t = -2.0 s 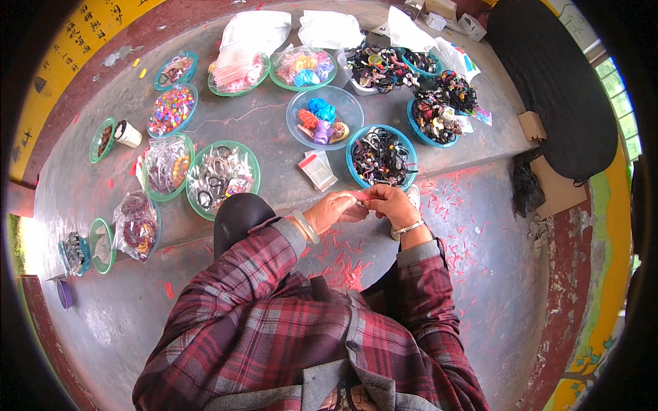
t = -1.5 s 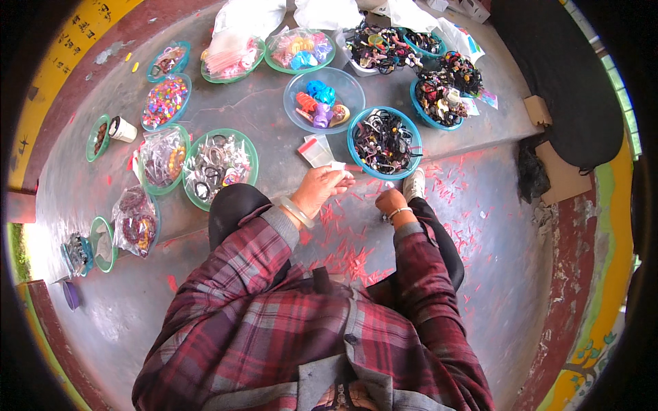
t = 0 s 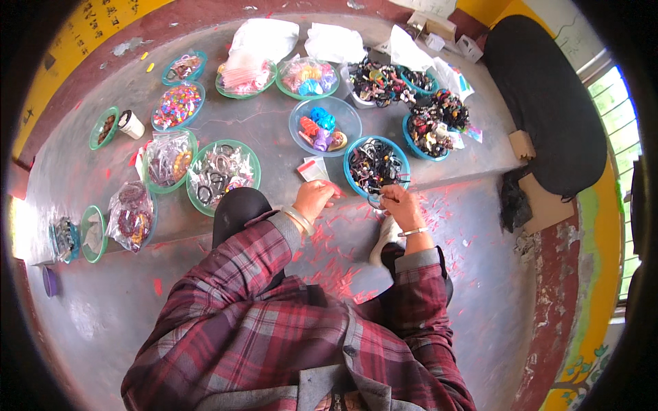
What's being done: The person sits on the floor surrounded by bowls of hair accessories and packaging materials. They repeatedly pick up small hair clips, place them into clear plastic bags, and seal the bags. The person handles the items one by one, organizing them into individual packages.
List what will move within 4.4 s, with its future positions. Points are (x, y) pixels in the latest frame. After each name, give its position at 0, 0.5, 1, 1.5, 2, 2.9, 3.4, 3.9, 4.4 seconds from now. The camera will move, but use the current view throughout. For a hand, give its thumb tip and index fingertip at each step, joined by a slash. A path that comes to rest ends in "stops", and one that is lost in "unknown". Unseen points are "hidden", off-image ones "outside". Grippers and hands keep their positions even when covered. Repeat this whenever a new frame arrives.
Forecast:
clear plastic bag with red seal strip: (331, 190) (344, 198) (355, 170) (347, 174) (351, 187) (356, 168) (363, 173) (372, 173) (376, 173)
black hair tie with ornament: (376, 200) (363, 197) (364, 169) (355, 171) (359, 181) (357, 170) (363, 178) (372, 177) (374, 179)
left hand: (327, 189)/(334, 193) (341, 195)/(348, 199) (344, 167)/(353, 166) (347, 170)/(354, 171) (355, 172)/(364, 176) (346, 153)/(362, 155) (357, 162)/(371, 160) (349, 152)/(364, 151) (365, 175)/(369, 170)
right hand: (379, 199)/(377, 192) (368, 194)/(362, 185) (368, 168)/(367, 160) (362, 168)/(360, 163) (369, 175)/(367, 171) (372, 164)/(371, 160) (370, 168)/(370, 164) (383, 163)/(383, 163) (389, 157)/(384, 163)

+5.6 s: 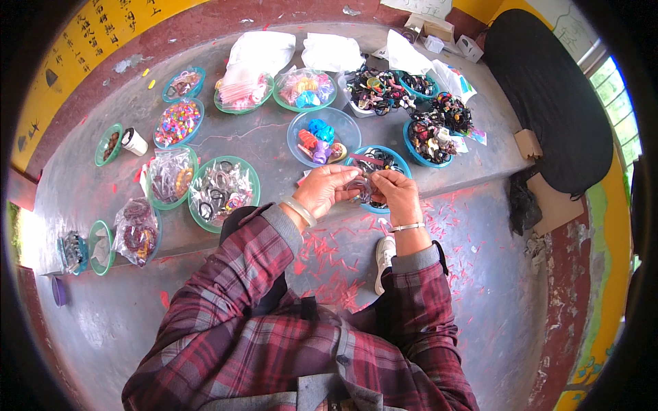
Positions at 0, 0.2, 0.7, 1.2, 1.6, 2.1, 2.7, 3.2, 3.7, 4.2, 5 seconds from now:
clear plastic bag with red seal strip: (363, 180) (364, 178) (363, 179) (367, 182) (366, 192) (366, 194) (364, 196) (364, 197) (364, 198) (362, 196) (369, 196)
left hand: (351, 172)/(360, 173) (348, 170)/(357, 170) (347, 165)/(357, 163) (353, 170)/(362, 173) (366, 184)/(373, 184) (365, 195)/(371, 191) (364, 198)/(368, 195) (364, 200)/(367, 200) (363, 202)/(366, 200) (361, 202)/(365, 200) (366, 197)/(371, 194)
right hand: (377, 174)/(373, 175) (375, 175)/(372, 176) (369, 193)/(368, 190) (387, 189)/(387, 184) (376, 187)/(376, 183) (374, 194)/(376, 196) (372, 198)/(375, 197) (372, 199)/(375, 199) (370, 200)/(372, 200) (369, 200)/(373, 201) (378, 194)/(377, 191)

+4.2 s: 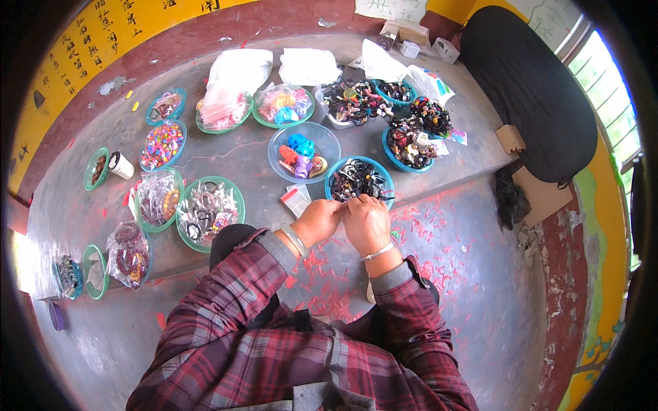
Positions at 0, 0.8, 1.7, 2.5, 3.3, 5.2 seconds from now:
thin red peel-off strip: hidden hidden (350, 201) (372, 200) hidden hidden
left hand: (343, 214)/(346, 211) (347, 208)/(352, 204) (343, 204)/(346, 201) (342, 195)/(348, 197) (340, 192)/(345, 196) (347, 197)/(351, 200)
right hand: (350, 210)/(354, 212) (358, 204)/(357, 202) (352, 205)/(353, 201) (384, 198)/(383, 198) (455, 249)/(460, 249) (470, 245)/(474, 243)

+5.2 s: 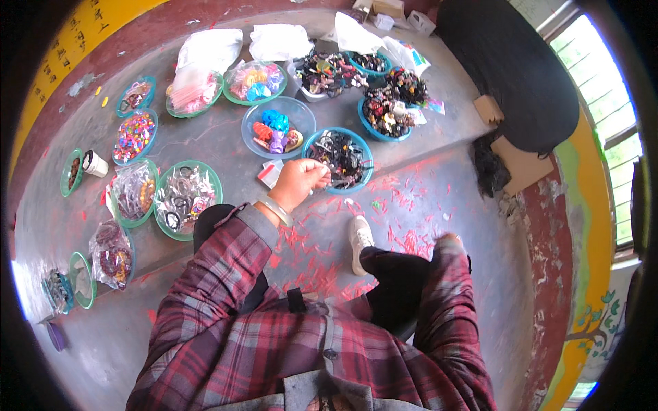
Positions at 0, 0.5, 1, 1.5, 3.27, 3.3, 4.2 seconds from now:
left hand: (324, 169)/(328, 172) (323, 165)/(329, 168) (308, 157)/(319, 161) (311, 158)/(320, 161) (320, 165)/(324, 168) (319, 165)/(324, 168) (323, 168)/(329, 171)
right hand: (452, 212)/(455, 210) (440, 175)/(438, 167) (336, 169)/(335, 166) (341, 169)/(339, 167) (347, 172)/(341, 167) (347, 172)/(341, 165) (343, 177)/(342, 174)

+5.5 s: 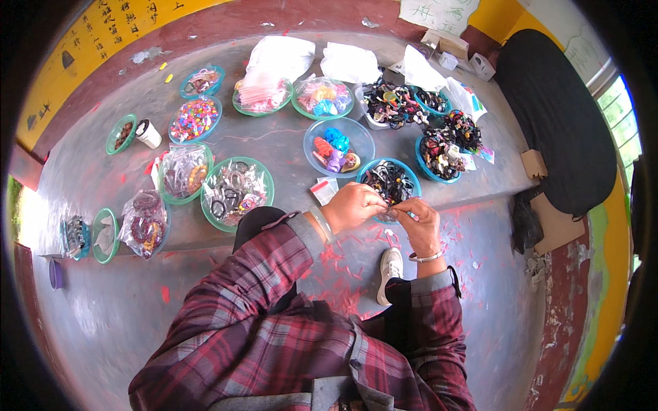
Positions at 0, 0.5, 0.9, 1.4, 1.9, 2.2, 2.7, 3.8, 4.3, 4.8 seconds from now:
clear plastic bag with red seal strip: (387, 212) (382, 210) (227, 181) (231, 183) (240, 178) hidden hidden hidden hidden hidden
black hair tie with ornament: (387, 214) (383, 212) (228, 183) (232, 183) (240, 178) hidden hidden hidden hidden hidden
left hand: (381, 211)/(382, 208) (374, 201)/(377, 199) (211, 170)/(215, 165) (212, 183)/(214, 183) (236, 185)/(225, 172) (257, 200)/(246, 180) (259, 202)/(248, 183) (339, 153)/(335, 159) (316, 199)/(312, 205) (322, 198)/(318, 198)
right hand: (396, 213)/(397, 210) (405, 206)/(403, 200) (409, 202)/(405, 196) (386, 201)/(382, 199) (388, 203)/(383, 201) (389, 209)/(384, 207) (384, 211)/(380, 210) (411, 195)/(401, 199) (423, 204)/(412, 209) (418, 205)/(408, 211)

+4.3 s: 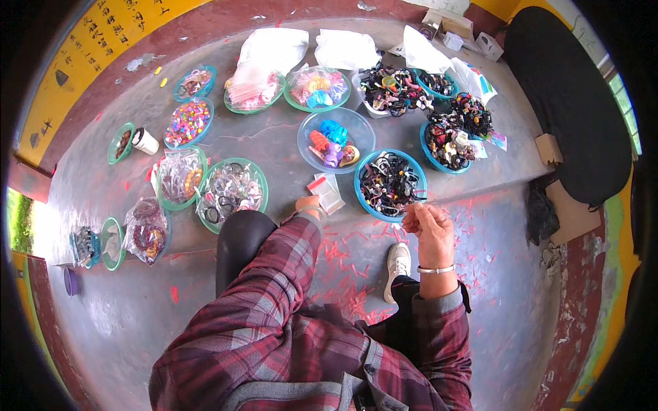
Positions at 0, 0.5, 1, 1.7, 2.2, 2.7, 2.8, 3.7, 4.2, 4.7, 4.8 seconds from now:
clear plastic bag with red seal strip: (325, 193) (328, 192) (376, 209) (368, 216) (367, 217) (364, 217) (365, 218) (365, 211) (365, 211) (371, 216) (372, 215)
left hand: (316, 195)/(313, 201) (322, 194)/(318, 194) (370, 197)/(374, 197) (371, 204)/(377, 204) (371, 203)/(376, 202) (367, 200)/(374, 196) (370, 202)/(374, 198) (370, 208)/(375, 199) (369, 210)/(373, 198) (374, 220)/(378, 211) (374, 220)/(379, 209)
right hand: (421, 204)/(409, 210) (416, 205)/(405, 212) (405, 196)/(404, 192) (391, 198)/(390, 200) (391, 199)/(392, 203) (383, 204)/(387, 200) (386, 202)/(389, 199) (392, 196)/(395, 198) (388, 200)/(390, 197) (389, 206)/(390, 204) (393, 203)/(392, 200)

